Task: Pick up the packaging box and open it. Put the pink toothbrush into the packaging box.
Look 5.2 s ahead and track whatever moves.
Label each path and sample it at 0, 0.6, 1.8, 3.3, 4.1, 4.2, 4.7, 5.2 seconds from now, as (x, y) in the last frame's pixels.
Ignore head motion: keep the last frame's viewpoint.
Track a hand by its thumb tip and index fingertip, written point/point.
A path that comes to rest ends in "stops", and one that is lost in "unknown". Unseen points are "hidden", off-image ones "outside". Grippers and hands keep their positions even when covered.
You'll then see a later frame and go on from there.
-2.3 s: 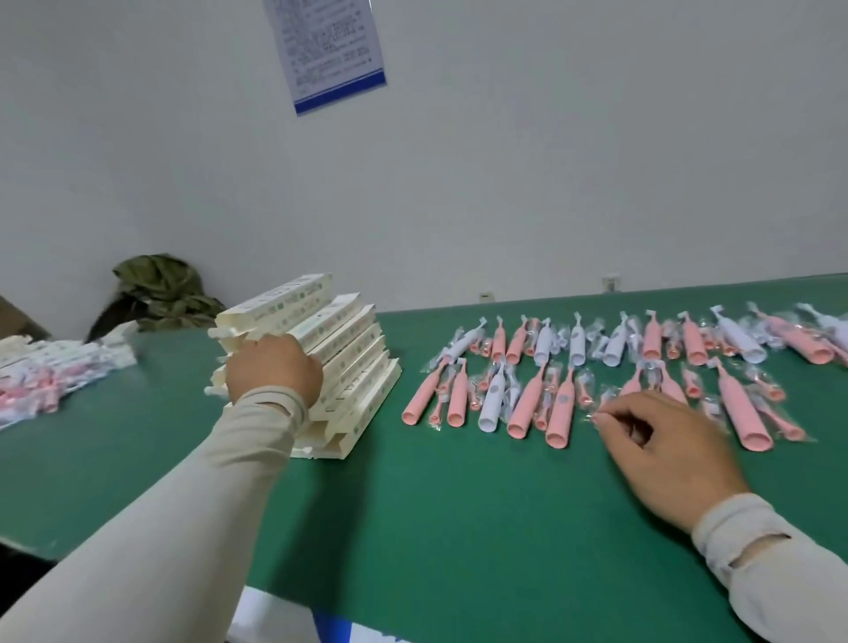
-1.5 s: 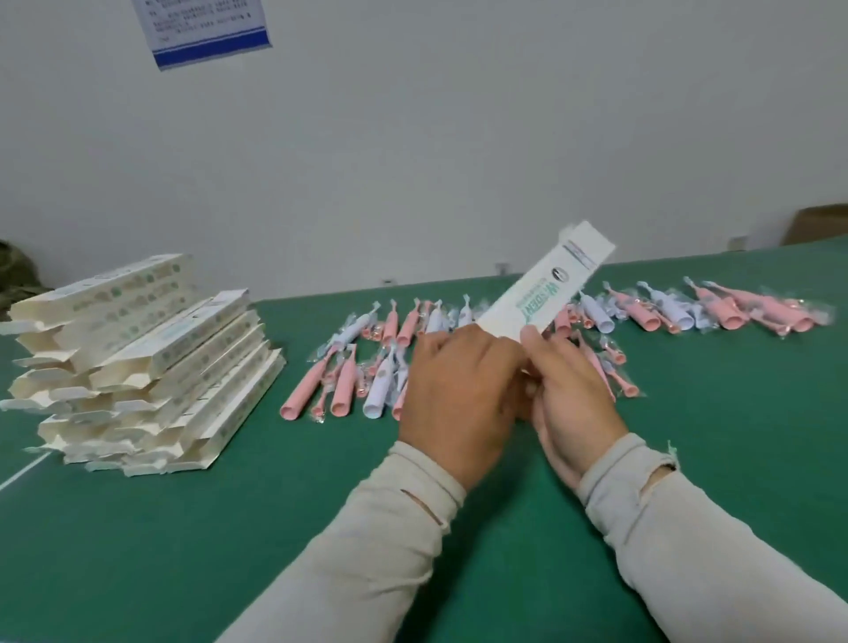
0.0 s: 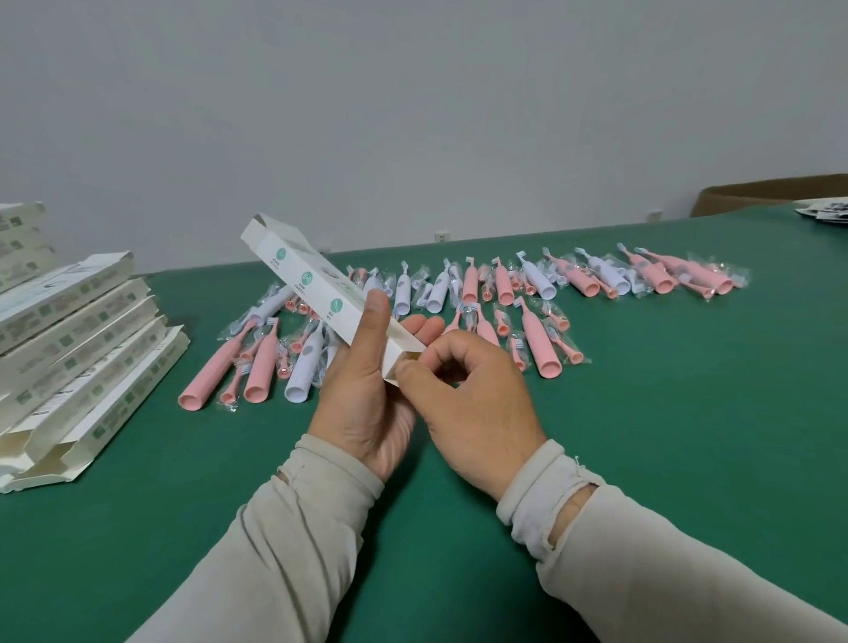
white toothbrush packaging box: (331, 297) (327, 317) (420, 298) (423, 305) (424, 325) stops
pink electric toothbrush: (538, 341) (538, 341) hidden (579, 335) (601, 258) (587, 267) (527, 301) (523, 309)
left hand: (384, 298)/(412, 305) (357, 291)/(379, 294) (414, 332)/(370, 318) (412, 353)/(376, 312) (396, 365)/(368, 305) stops
right hand: (397, 365)/(415, 381) (403, 363)/(389, 349) (506, 276)/(481, 231) (573, 340)/(596, 334) (554, 275)/(561, 266) (545, 281)/(554, 273) (586, 269)/(579, 280) (609, 280)/(618, 260)

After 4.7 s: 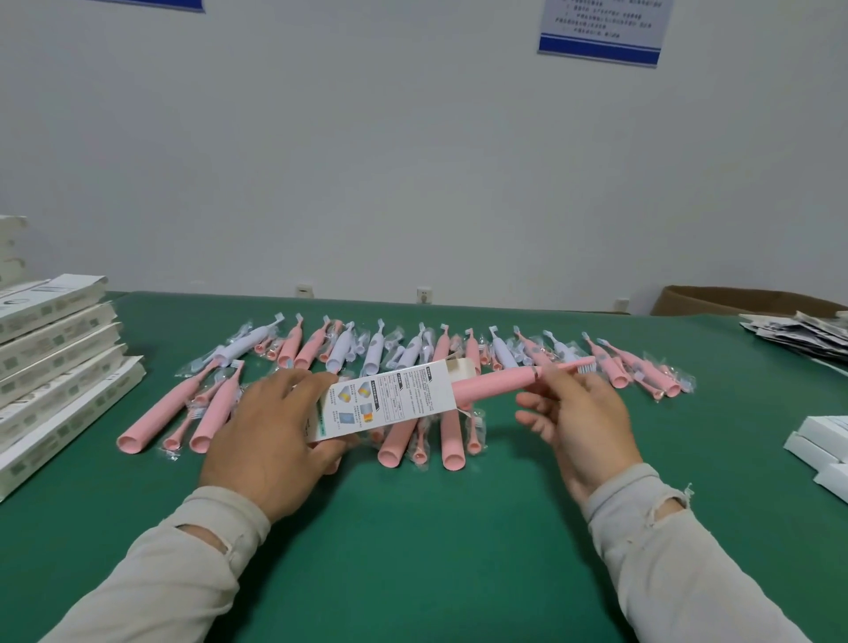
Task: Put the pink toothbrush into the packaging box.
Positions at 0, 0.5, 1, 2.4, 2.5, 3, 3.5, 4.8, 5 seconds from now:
white toothbrush packaging box: (384, 399) (386, 402) (387, 403) (391, 402) (393, 405) (402, 409) (403, 412) (392, 406) (392, 405)
pink electric toothbrush: (489, 386) (484, 392) (466, 401) hidden hidden hidden hidden hidden hidden
wrapped pink brush head: hidden hidden hidden (532, 378) (516, 380) (499, 389) (484, 398) hidden hidden
wrapped pink brush head: hidden hidden (545, 391) hidden hidden hidden hidden (542, 425) (547, 438)
left hand: (354, 433)/(338, 372) (355, 434)/(337, 372) (353, 435)/(340, 371) (357, 436)/(341, 372) (362, 438)/(346, 376) (371, 443)/(357, 378) (370, 443)/(356, 375) (363, 435)/(342, 372) (362, 436)/(342, 373)
right hand: (545, 364)/(538, 373) (565, 377)/(574, 359) (463, 411)/(464, 388) (519, 380)/(532, 343) (507, 373)/(524, 347) (500, 374)/(512, 366) (489, 386)/(500, 386) (548, 422)/(557, 426) (545, 441)/(554, 439)

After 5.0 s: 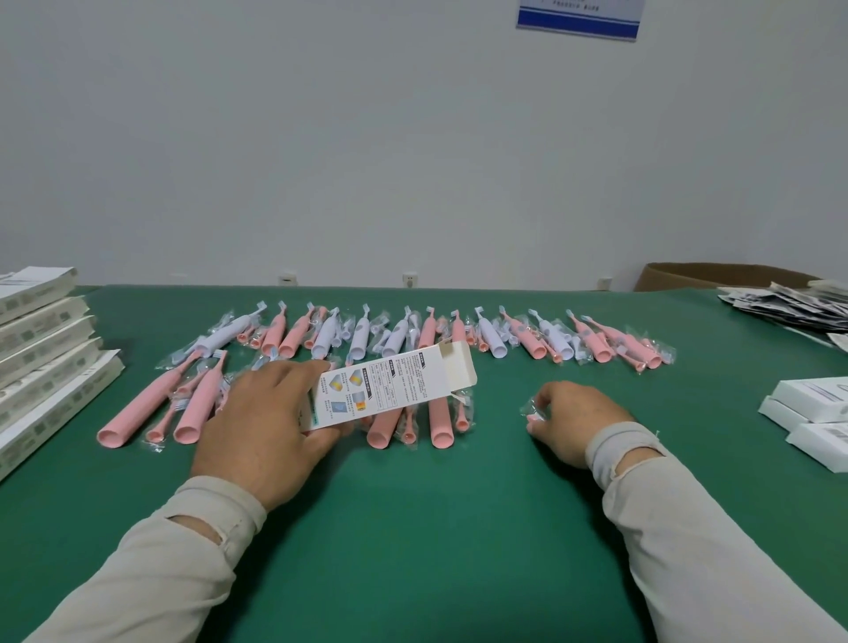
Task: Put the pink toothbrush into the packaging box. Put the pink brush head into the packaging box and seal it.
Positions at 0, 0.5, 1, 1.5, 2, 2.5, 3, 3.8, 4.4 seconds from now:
wrapped pink brush head: (534, 412) (482, 366) (483, 348) (469, 364) hidden hidden hidden hidden hidden
right hand: (532, 416)/(541, 413) (498, 346)/(506, 353) (498, 342)/(514, 321) (480, 360)/(495, 343) (452, 405)/(452, 391) (468, 401)/(453, 340) (460, 379)/(442, 352) (454, 371)/(457, 354) (463, 364)/(459, 369)

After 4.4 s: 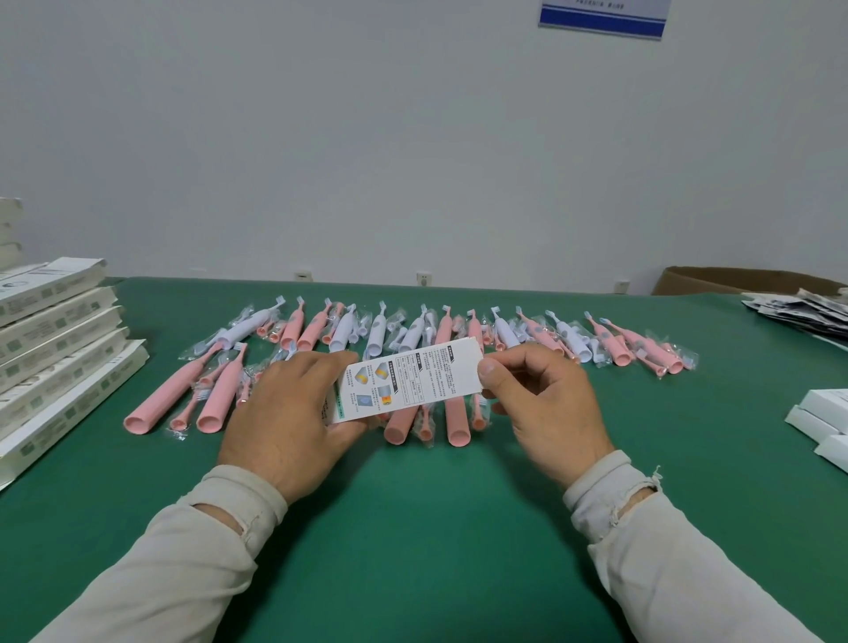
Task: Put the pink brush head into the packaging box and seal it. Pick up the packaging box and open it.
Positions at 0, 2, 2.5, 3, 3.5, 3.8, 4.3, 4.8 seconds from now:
white toothbrush packaging box: (407, 379) outside hidden hidden hidden hidden hidden hidden
white toothbrush packaging box: (45, 282) (45, 282) (45, 282) (45, 282) outside outside (385, 305) (407, 359)
left hand: (371, 415)/(356, 350) (471, 488)/(485, 447) (378, 423)/(376, 405) (10, 340)/outside outside outside (314, 364)/(311, 377) (355, 339)/(382, 340)
right hand: (482, 363)/(479, 368) outside (423, 389)/(421, 382) (356, 445)/(344, 451) (363, 440)/(355, 450) (365, 439)/(355, 447) (435, 355)/(393, 361) (429, 381)/(409, 382)

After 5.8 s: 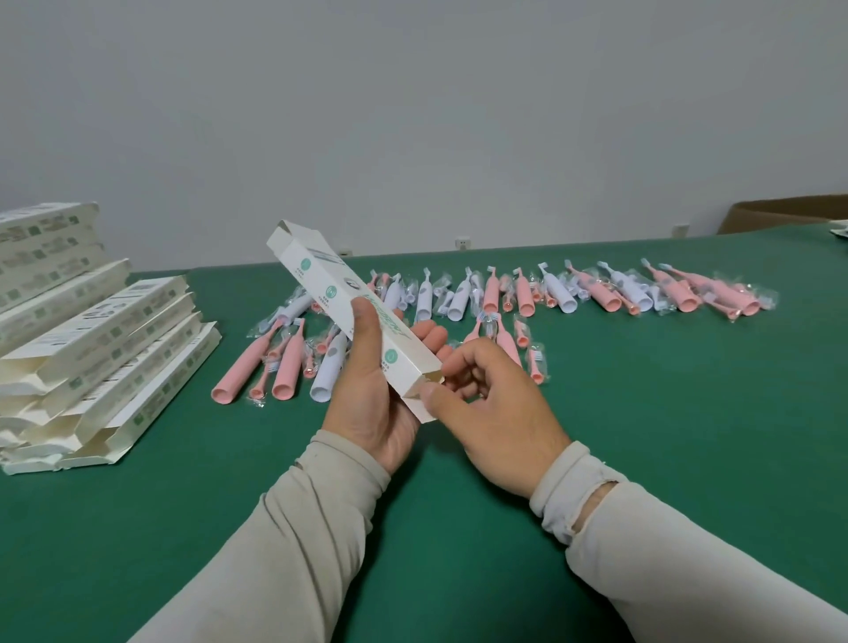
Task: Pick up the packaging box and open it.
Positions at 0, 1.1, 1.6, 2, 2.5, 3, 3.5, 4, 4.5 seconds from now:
white toothbrush packaging box: (355, 313) (349, 329) (356, 323) (357, 321) (354, 315) (369, 318) (466, 336) (465, 338) (460, 329)
left hand: (365, 303)/(430, 319) (345, 298)/(391, 299) (360, 299)/(401, 294) (359, 298)/(406, 303) (370, 296)/(403, 296) (389, 302)/(429, 316) (407, 379)/(397, 323) (446, 383)/(415, 344) (449, 370)/(421, 339)
right hand: (421, 389)/(439, 377) (425, 387)/(431, 357) (437, 369)/(430, 360) (439, 369)/(428, 362) (437, 370)/(428, 365) (443, 368)/(450, 368) (617, 257)/(606, 261) (536, 337)/(520, 272) (563, 294)/(542, 292)

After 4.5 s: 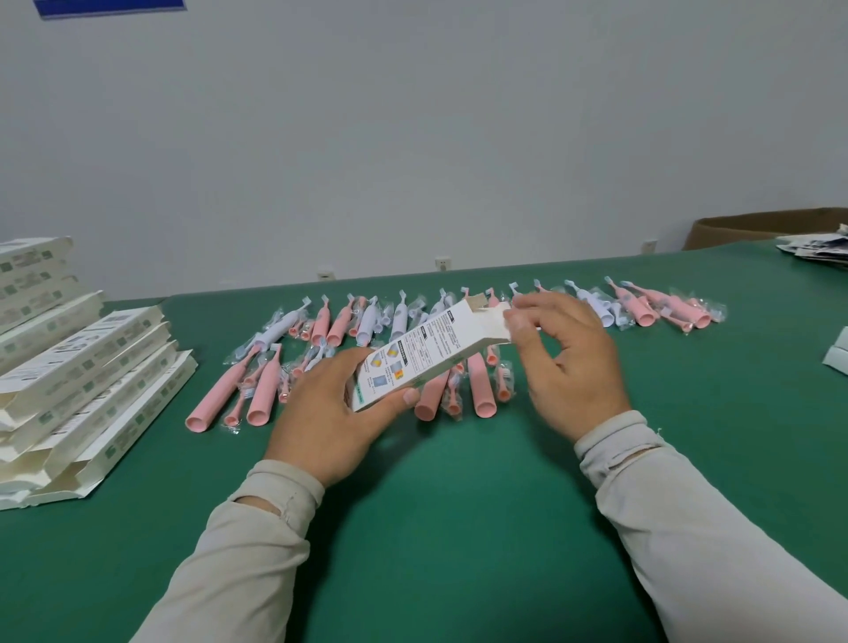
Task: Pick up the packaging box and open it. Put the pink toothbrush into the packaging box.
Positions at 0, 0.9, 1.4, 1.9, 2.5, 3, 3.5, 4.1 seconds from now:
white toothbrush packaging box: (424, 351) (423, 353) (422, 348) (367, 316) (379, 325) (403, 342) (403, 348) (413, 360)
pink electric toothbrush: (480, 382) (480, 382) (480, 382) (480, 382) (496, 365) (510, 357) (568, 303) (503, 343)
left hand: (413, 391)/(389, 362) (414, 396)/(395, 355) (415, 389)/(400, 338) (352, 355)/(319, 329) (365, 365)/(331, 335) (377, 383)/(348, 341) (373, 390)/(349, 340) (380, 397)/(364, 345)
right hand: (516, 316)/(499, 315) (509, 348)/(478, 293) (493, 349)/(475, 296) (497, 356)/(495, 323) (483, 377)/(496, 375) (503, 369)/(525, 354) (523, 313)/(524, 316) (501, 322)/(494, 341)

